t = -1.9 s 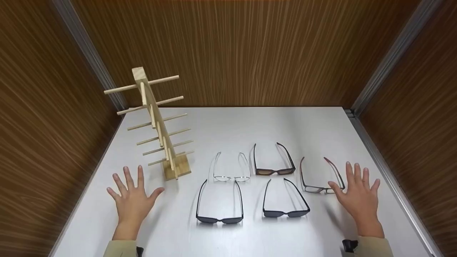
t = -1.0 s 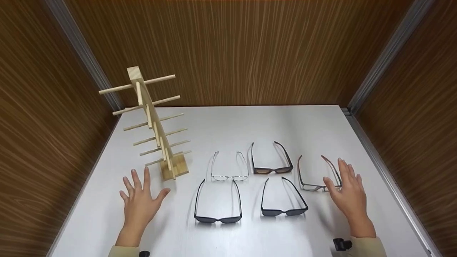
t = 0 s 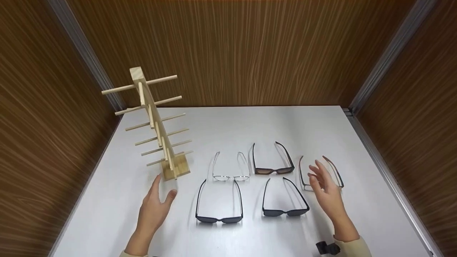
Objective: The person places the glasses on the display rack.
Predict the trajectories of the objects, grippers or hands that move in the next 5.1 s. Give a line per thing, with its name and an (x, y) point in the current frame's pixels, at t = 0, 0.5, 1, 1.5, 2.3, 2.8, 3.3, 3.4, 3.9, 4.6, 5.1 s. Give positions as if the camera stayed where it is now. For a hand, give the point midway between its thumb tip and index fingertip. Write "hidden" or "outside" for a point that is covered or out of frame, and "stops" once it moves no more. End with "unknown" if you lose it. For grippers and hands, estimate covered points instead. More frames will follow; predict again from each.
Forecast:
left hand: (172, 179) (177, 182) (184, 187) (192, 194) (197, 200) (201, 201) (204, 203) (205, 203) (204, 204) (201, 203) (197, 202)
right hand: (316, 168) (299, 172) (282, 178) (267, 184) (251, 195) (245, 202) (242, 209) (241, 210) (241, 208) (241, 206) (238, 202)

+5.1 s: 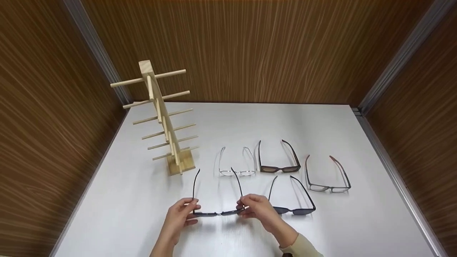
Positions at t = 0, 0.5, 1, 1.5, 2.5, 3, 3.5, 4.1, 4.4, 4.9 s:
black sunglasses with thin arms: (219, 213) (215, 204) (207, 199) (199, 198) (189, 187) (188, 181) (186, 178) (183, 171) stops
left hand: (202, 197) (196, 189) (188, 188) (179, 188) (171, 178) (170, 174) (168, 170) (165, 164) stops
right hand: (243, 199) (239, 189) (229, 182) (221, 179) (211, 169) (209, 165) (207, 162) (204, 156) stops

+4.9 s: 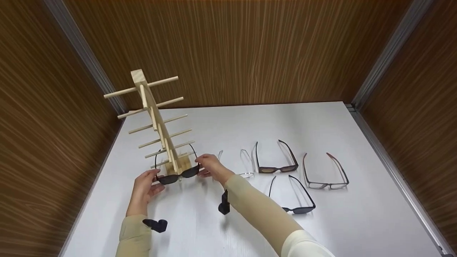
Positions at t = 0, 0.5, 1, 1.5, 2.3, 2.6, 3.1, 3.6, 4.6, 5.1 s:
left hand: (161, 168) (162, 170) (157, 173) (160, 181) (170, 191) (175, 192) (185, 191) (194, 190) (210, 185) (219, 183)
right hand: (200, 159) (202, 161) (206, 162) (209, 167) (213, 178) (217, 180) (226, 182) (237, 183) (281, 174) (302, 174)

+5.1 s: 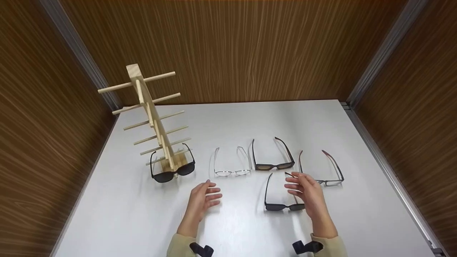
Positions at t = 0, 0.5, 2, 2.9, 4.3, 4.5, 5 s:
black sunglasses with thicker, inward-curving arms: (287, 206) (287, 206) (287, 206) (286, 205) (266, 195) (261, 193) (249, 190)
left hand: (216, 181) (227, 184) (265, 197) (270, 198) (248, 190) (244, 189) (232, 187)
right hand: (299, 171) (324, 178) (318, 198) (310, 198) (290, 185) (285, 182) (272, 178)

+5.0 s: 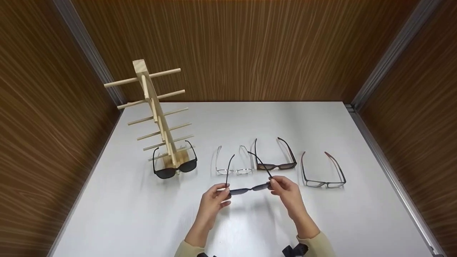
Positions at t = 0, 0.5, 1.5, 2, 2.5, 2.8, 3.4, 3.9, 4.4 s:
black sunglasses with thicker, inward-curving arms: (250, 188) (238, 187) (216, 184) (204, 183) (194, 179) (189, 177) (179, 168) (175, 161) (174, 161)
left hand: (233, 185) (221, 184) (197, 185) (186, 185) (173, 182) (168, 180) (161, 169) (155, 161) (155, 159)
right hand: (274, 178) (261, 174) (239, 168) (227, 167) (216, 163) (211, 159) (203, 152) (197, 146) (196, 147)

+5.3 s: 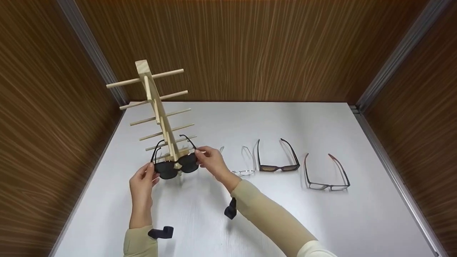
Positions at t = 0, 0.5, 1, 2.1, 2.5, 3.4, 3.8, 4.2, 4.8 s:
left hand: (157, 161) (156, 167) (159, 172) (182, 183) (192, 183) (204, 181) (211, 180) (217, 178) (220, 173)
right hand: (199, 150) (204, 155) (211, 162) (224, 179) (232, 182) (250, 180) (258, 177) (263, 173) (261, 172)

